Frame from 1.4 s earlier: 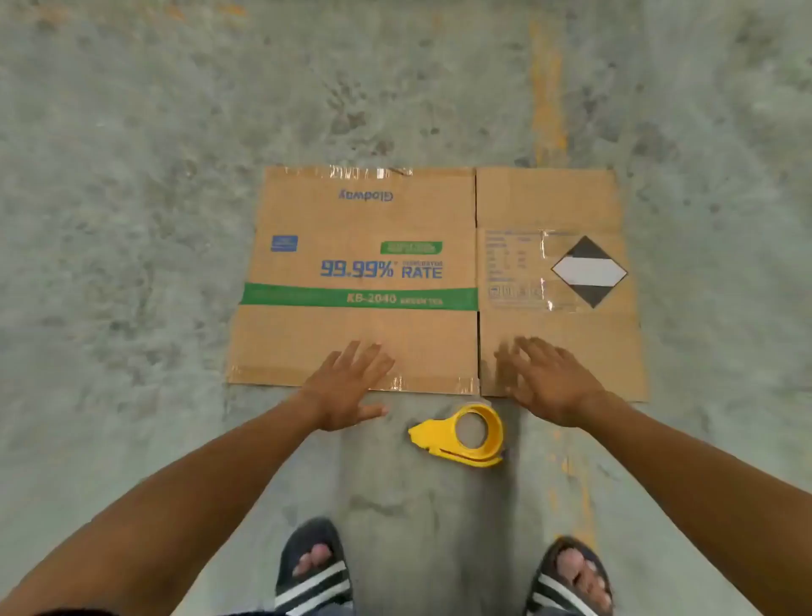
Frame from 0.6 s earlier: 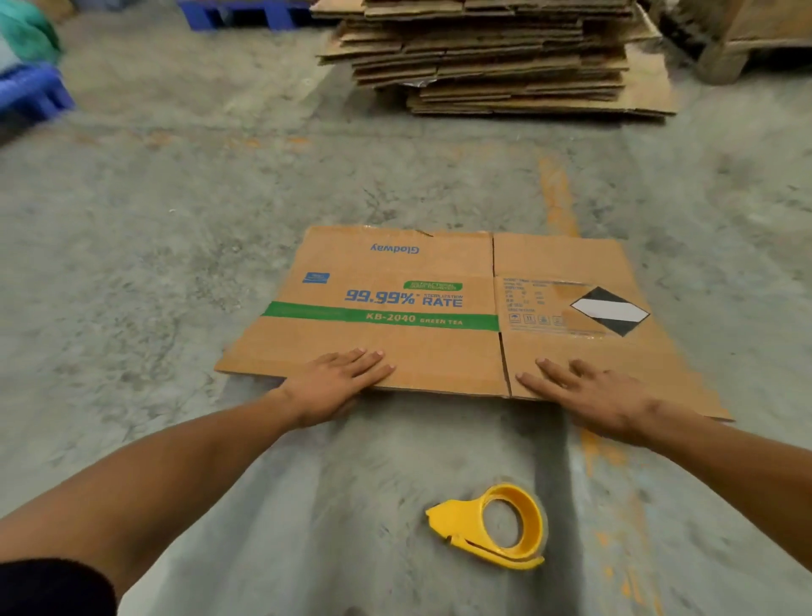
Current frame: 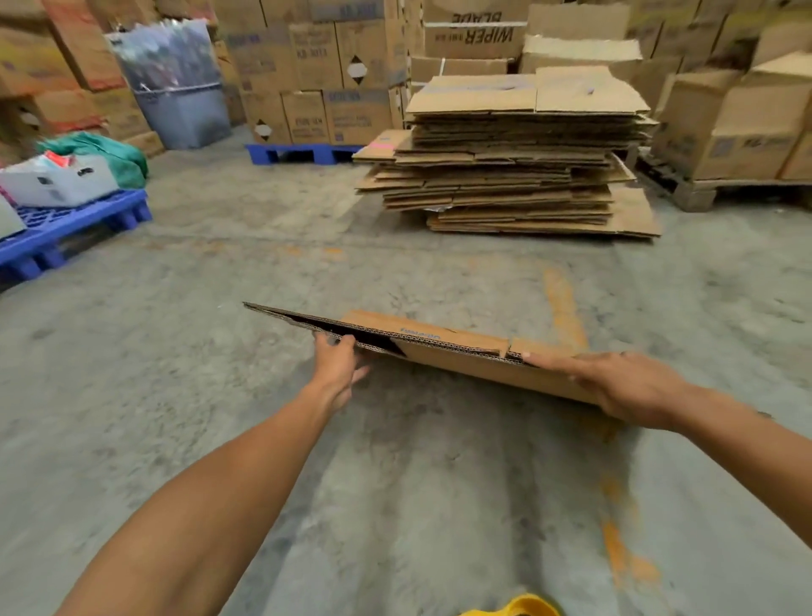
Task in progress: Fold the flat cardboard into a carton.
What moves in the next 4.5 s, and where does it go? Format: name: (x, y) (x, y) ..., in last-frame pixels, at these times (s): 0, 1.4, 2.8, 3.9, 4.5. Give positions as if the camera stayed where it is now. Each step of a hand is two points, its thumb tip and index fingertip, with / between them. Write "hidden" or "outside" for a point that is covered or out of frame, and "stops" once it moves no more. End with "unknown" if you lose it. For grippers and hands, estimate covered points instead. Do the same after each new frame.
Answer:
brown cardboard carton with green stripe: (463, 356) (513, 327) (548, 334) (551, 371) (545, 357)
left hand: (355, 338)/(341, 316) (341, 211)/(372, 199) (442, 315)/(420, 231) (487, 360)/(469, 321) (485, 355)/(459, 314)
right hand: (572, 373)/(526, 351) (718, 200)/(697, 197) (663, 226)/(664, 173) (651, 338)/(678, 325) (620, 341)/(651, 317)

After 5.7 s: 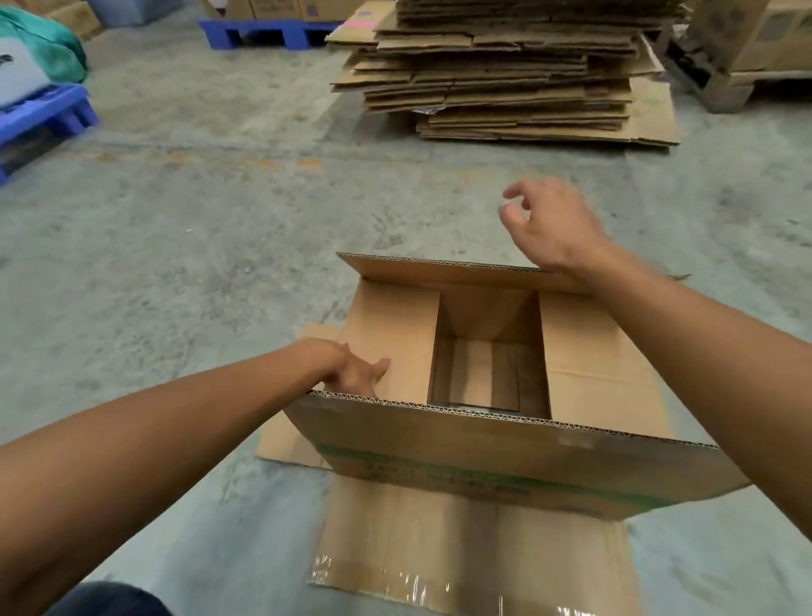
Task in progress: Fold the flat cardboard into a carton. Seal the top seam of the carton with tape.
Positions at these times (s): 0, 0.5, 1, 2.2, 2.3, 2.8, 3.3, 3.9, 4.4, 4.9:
yellow tape dispenser with clear tape: hidden hidden hidden outside outside (436, 593) (529, 380) (587, 331) (596, 338) (598, 345)
left hand: (379, 401)/(380, 346) (420, 334)/(403, 338) (393, 356)/(390, 324) (424, 386)/(415, 336) (425, 387)/(416, 337) (423, 386)/(416, 336) (427, 331)/(426, 316) (507, 269)/(510, 301) (501, 265)/(524, 305) (518, 308)/(515, 311)
right hand: (501, 199)/(506, 200) (497, 316)/(526, 368) (520, 382)/(520, 347) outside outside (410, 588)/(388, 560) (532, 308)/(491, 299) (620, 253)/(550, 241) (629, 258)/(559, 245) (630, 264)/(555, 252)

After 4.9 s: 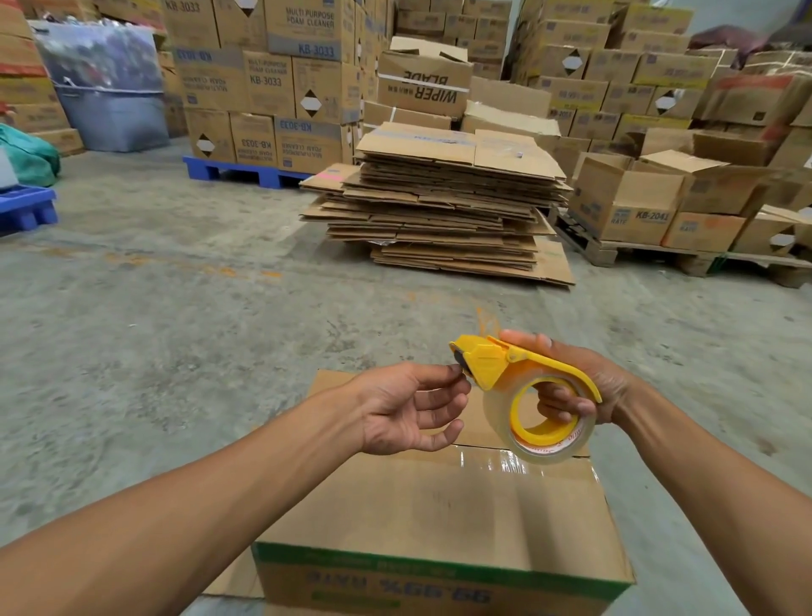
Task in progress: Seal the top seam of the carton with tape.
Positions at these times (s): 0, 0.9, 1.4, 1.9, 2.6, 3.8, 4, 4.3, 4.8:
yellow tape dispenser with clear tape: (528, 391) (422, 415) (388, 424) (387, 424) (387, 425) (489, 442) (492, 439) (491, 445) (581, 459)
left hand: (467, 380)/(465, 382) (293, 406)/(293, 413) (269, 425)/(272, 429) (270, 445)/(280, 439) (256, 435)/(249, 421) (351, 459)/(343, 412) (405, 469)/(396, 416) (415, 475)/(403, 424) (417, 476)/(404, 423)
right hand: (543, 339)/(491, 337) (396, 398)/(386, 388) (365, 412)/(355, 405) (367, 411)/(356, 404) (364, 412)/(353, 404) (465, 441)/(446, 427) (469, 441)/(449, 428) (465, 444)/(448, 430) (560, 456)/(537, 441)

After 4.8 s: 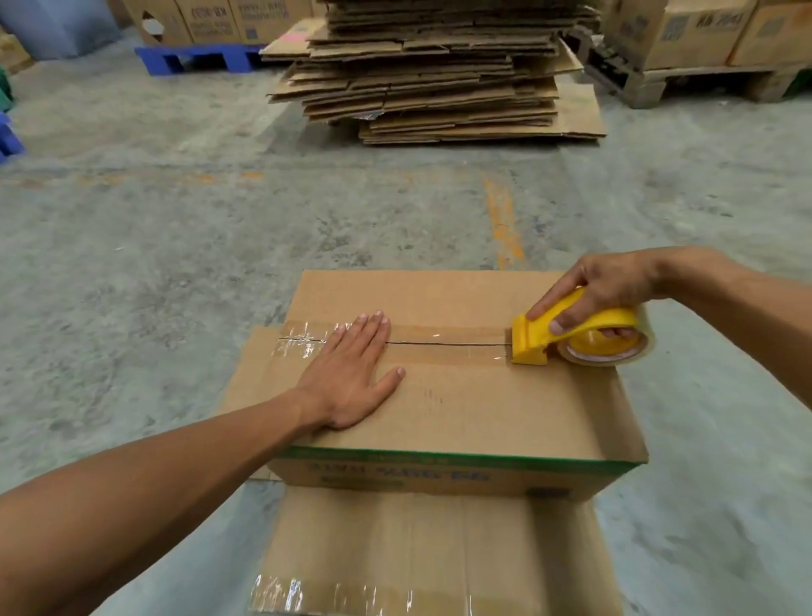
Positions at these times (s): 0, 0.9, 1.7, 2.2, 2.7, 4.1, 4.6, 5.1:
brown cardboard carton with green stripe: (444, 384) (343, 384) (331, 379) (331, 379) (331, 379) (331, 379) (325, 370) (325, 403)
yellow tape dispenser with clear tape: (582, 333) (464, 331) (576, 340) (582, 339) (587, 339) (657, 393) (639, 388) (594, 306)
left hand: (399, 367)/(385, 316) (353, 381)/(365, 333) (409, 374)/(400, 324) (513, 389)/(490, 323) (506, 385)/(488, 323) (508, 376)/(502, 331) (509, 442)/(525, 402) (541, 450)/(554, 397)
right hand: (556, 332)/(531, 319) (434, 329)/(417, 318) (555, 333)/(526, 320) (556, 333)/(529, 319) (571, 334)/(538, 320) (603, 390)/(631, 387) (583, 382)/(609, 385) (573, 272)/(556, 265)

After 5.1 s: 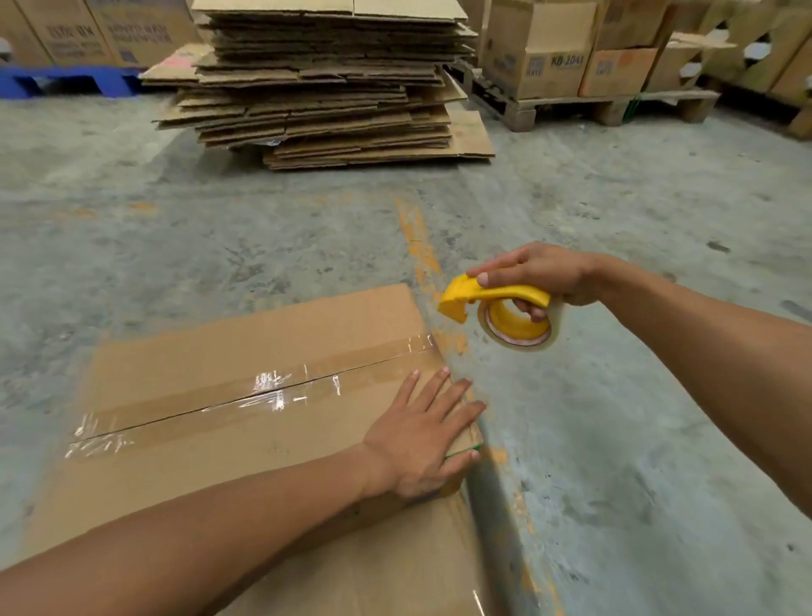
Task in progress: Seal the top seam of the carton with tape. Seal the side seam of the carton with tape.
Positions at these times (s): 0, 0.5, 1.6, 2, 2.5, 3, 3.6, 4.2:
brown cardboard carton with green stripe: (254, 445) (293, 418) stops
yellow tape dispenser with clear tape: (502, 310) (505, 286) (556, 361) (473, 366) (430, 338) stops
left hand: (475, 450)/(480, 397) (402, 248)/(443, 305) (394, 332)/(393, 336) (390, 287)/(391, 295) (382, 271)/(385, 278) (381, 279)/(386, 287) (379, 259)/(368, 242) (394, 284)/(407, 275)
right hand: (481, 282)/(466, 277) (505, 228)/(459, 238) (539, 316)/(501, 306) (452, 331)/(448, 314) (405, 300)/(412, 288) (404, 301)/(411, 288) (405, 299)/(411, 290) (403, 305)/(410, 296)

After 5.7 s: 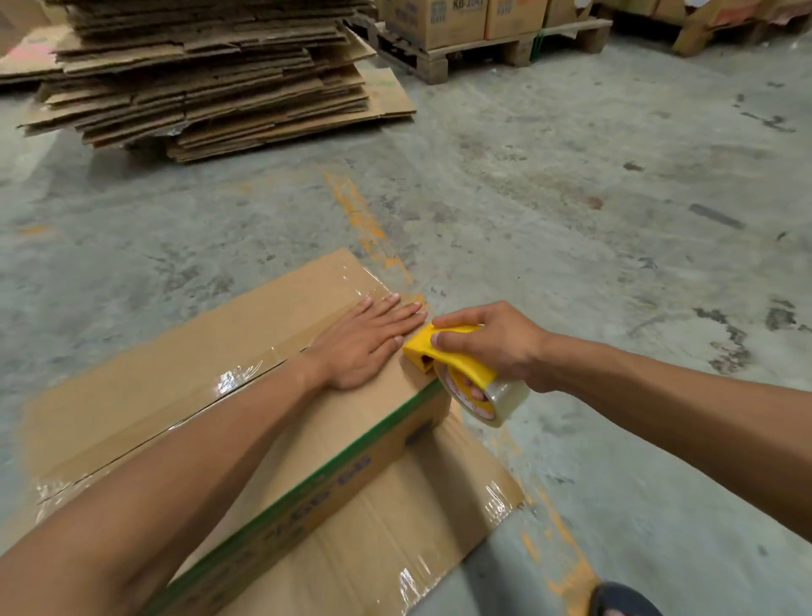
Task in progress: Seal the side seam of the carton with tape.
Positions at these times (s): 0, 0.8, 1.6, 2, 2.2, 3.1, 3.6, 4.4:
brown cardboard carton with green stripe: (247, 425) (247, 425) (247, 425) (245, 432) (249, 427) (333, 368) (377, 352) (377, 352)
yellow tape dispenser with clear tape: (464, 372) (527, 414) (579, 427) (526, 346) (455, 297) (258, 309) (409, 260) (370, 303)
left hand: (402, 337)/(423, 311) (429, 341)/(429, 308) (467, 360)/(470, 330) (430, 389)/(452, 338) (377, 429)/(387, 366) (295, 433)/(299, 391) (299, 292)/(335, 309) (306, 309)/(304, 301)
right hand: (435, 338)/(434, 323) (501, 369)/(486, 367) (537, 400)/(556, 420) (497, 312)/(502, 320) (429, 264)/(428, 265) (221, 282)/(215, 274) (386, 209)/(353, 214) (330, 262)/(309, 261)

